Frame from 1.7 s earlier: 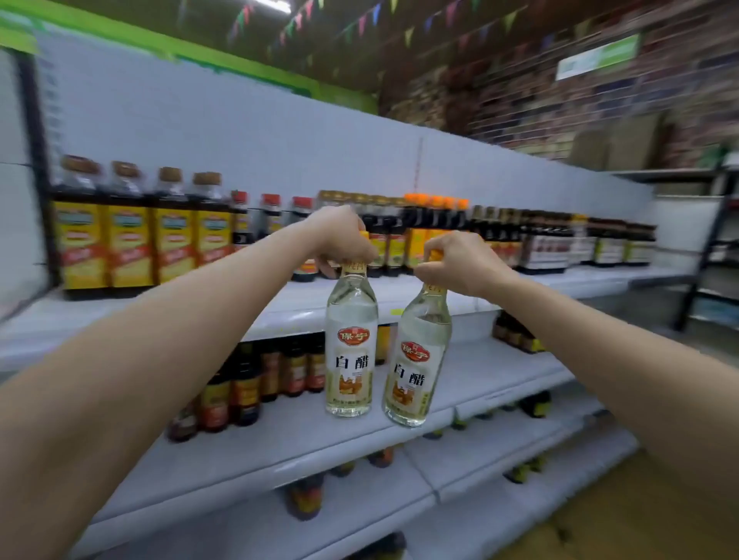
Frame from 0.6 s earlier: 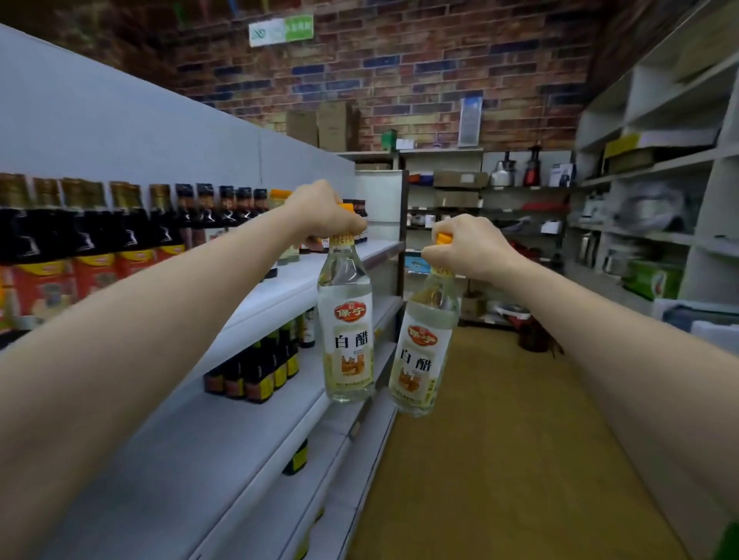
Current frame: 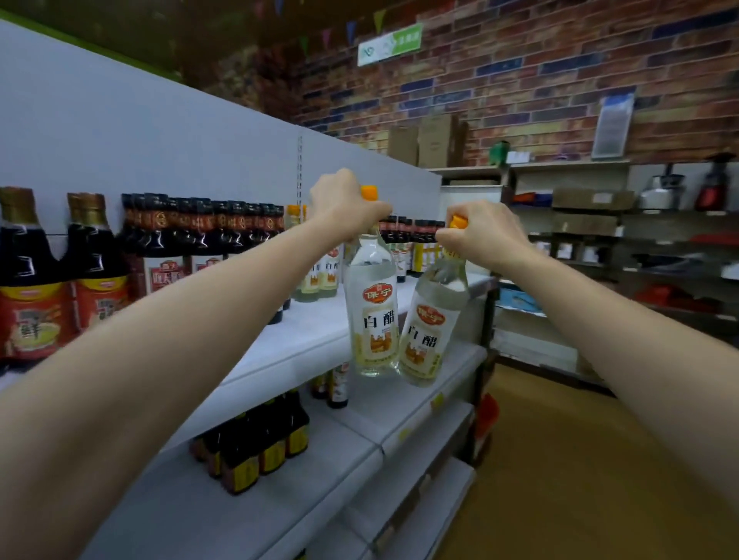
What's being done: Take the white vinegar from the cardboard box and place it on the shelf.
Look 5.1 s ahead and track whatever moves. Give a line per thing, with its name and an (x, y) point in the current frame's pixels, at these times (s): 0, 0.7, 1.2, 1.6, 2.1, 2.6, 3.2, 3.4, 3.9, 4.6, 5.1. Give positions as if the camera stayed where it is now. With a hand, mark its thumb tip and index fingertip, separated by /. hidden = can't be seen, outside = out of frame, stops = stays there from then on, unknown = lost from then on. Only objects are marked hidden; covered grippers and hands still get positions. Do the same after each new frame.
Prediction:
white vinegar bottle with orange cap: (372, 300) (340, 271) (342, 268) (349, 266) (352, 264) (359, 262) (355, 259) (354, 260) (353, 259) (350, 259) (329, 261)
white vinegar bottle with orange cap: (434, 314) (372, 269) (355, 270) (353, 268) (353, 265) (362, 262) (352, 259) (345, 259) (334, 257) (347, 252) (347, 255)
left hand: (384, 205)/(361, 208) (355, 215)/(341, 216) (346, 218)/(338, 222) (353, 250)/(326, 241) (351, 297)/(332, 277) (361, 290)/(342, 275) (357, 288)/(337, 279) (355, 288)/(335, 278) (353, 288)/(333, 278) (348, 289)/(330, 278) (334, 291)/(314, 287)
right hand: (437, 232)/(450, 236) (375, 216)/(379, 214) (360, 219)/(364, 214) (363, 241)/(370, 214) (365, 283)/(365, 258) (371, 277)/(373, 258) (362, 282)/(362, 269) (356, 279)/(357, 265) (344, 279)/(343, 270) (352, 302)/(336, 285) (325, 303)/(318, 291)

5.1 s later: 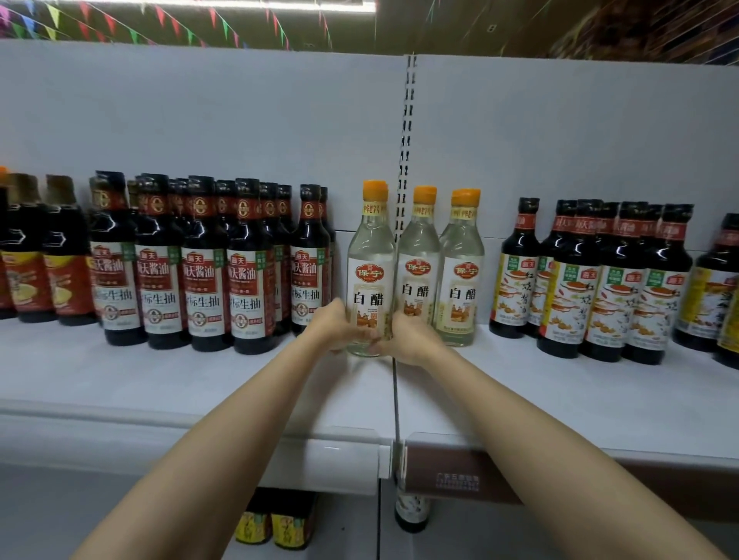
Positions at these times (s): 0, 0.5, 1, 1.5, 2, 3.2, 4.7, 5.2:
white vinegar bottle with orange cap: (371, 281) (364, 280) (364, 266) stops
left hand: (380, 334)/(353, 317) (375, 336)/(345, 316) (259, 326)/(223, 323) outside unknown
right hand: (362, 350)/(383, 327) (365, 350)/(382, 336) (259, 386)/(282, 322) outside unknown

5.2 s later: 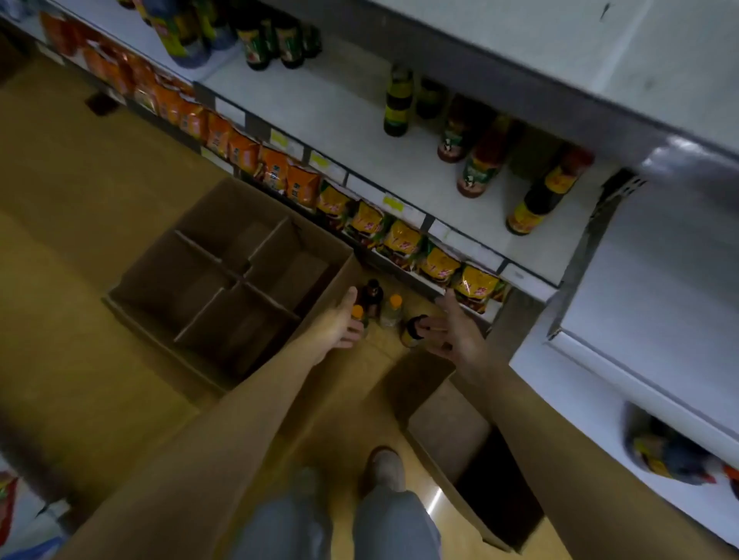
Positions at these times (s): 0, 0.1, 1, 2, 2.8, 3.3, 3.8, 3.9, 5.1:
white vinegar bottle with orange cap: (357, 318) (357, 318) (354, 334) (405, 357) hidden hidden hidden hidden hidden
white vinegar bottle with orange cap: (391, 312) (391, 312) (382, 327) (535, 394) hidden hidden hidden hidden hidden
left hand: (355, 288)/(354, 304) (359, 291)/(356, 302) (361, 309)/(355, 305) (523, 265)/(509, 238) unknown
right hand: (448, 291)/(436, 300) (432, 296)/(421, 304) (383, 309)/(389, 300) (586, 296)/(610, 293) unknown

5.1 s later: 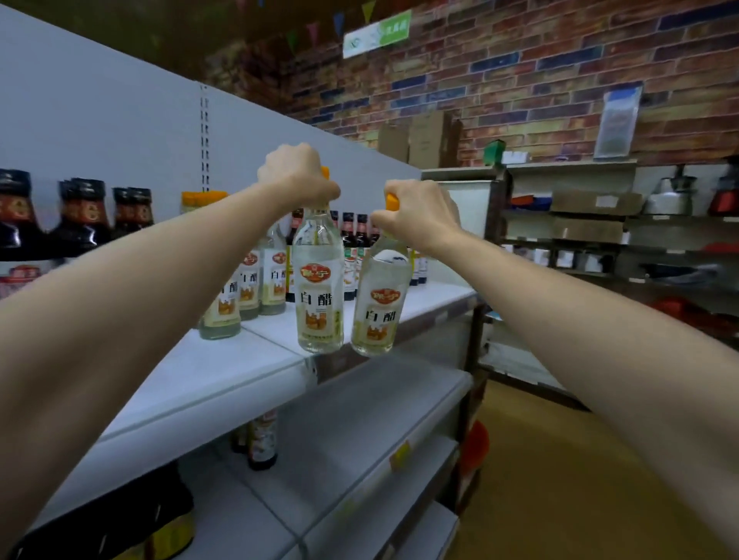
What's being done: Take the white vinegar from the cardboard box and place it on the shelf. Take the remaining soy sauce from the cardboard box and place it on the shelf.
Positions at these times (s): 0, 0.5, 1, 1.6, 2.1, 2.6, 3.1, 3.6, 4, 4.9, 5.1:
white vinegar bottle with orange cap: (318, 275) (310, 276) (296, 273) (312, 271) (304, 269) (297, 264) (313, 264) (322, 269) hidden hidden hidden
white vinegar bottle with orange cap: (382, 289) (350, 273) (325, 271) (330, 270) (318, 269) (300, 267) (318, 265) (343, 267) hidden hidden hidden
left hand: (326, 189)/(309, 188) (311, 211)/(305, 209) (286, 212)/(278, 213) (301, 295)/(254, 271) (291, 301)/(256, 293) (274, 298)/(268, 308) (273, 301)/(269, 312) (227, 378)/(165, 377) unknown
right hand: (375, 207)/(398, 212) (339, 215)/(352, 215) (304, 219)/(318, 221) (314, 302)/(317, 275) (307, 312)/(313, 281) (290, 306)/(298, 278) (299, 304)/(302, 274) (267, 389)/(235, 341) unknown

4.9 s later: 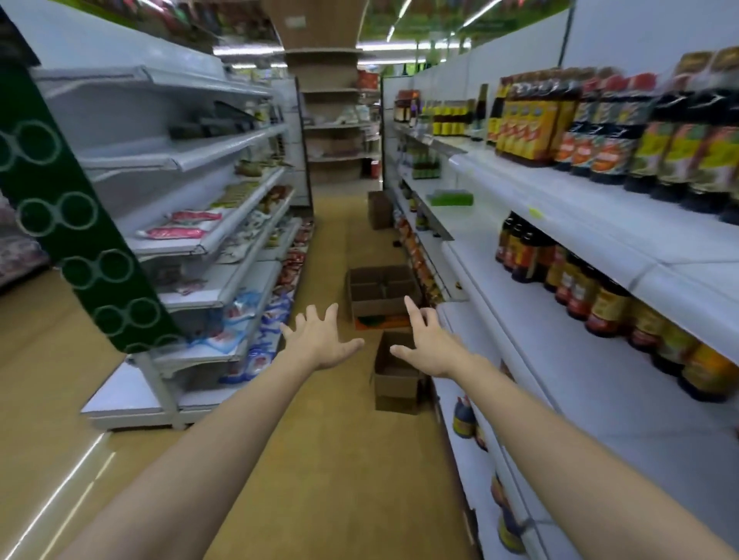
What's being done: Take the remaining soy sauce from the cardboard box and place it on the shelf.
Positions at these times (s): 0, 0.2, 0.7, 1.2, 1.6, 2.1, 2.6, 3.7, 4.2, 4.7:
left hand: (364, 337)/(332, 302) (359, 313)/(332, 287) (320, 269)/(304, 257) (332, 247)/(327, 236) (346, 226)/(342, 218) (379, 224)/(381, 221) (401, 229)/(408, 228) (415, 307)/(424, 302) (417, 312)/(421, 309) (414, 311)/(415, 311)
right hand: (389, 344)/(407, 296) (372, 322)/(384, 285) (328, 275)/(333, 262) (337, 244)/(344, 240) (351, 231)/(361, 227) (384, 230)/(396, 230) (403, 231)/(413, 234) (416, 313)/(428, 315) (417, 320)/(425, 323) (418, 322)/(423, 323)

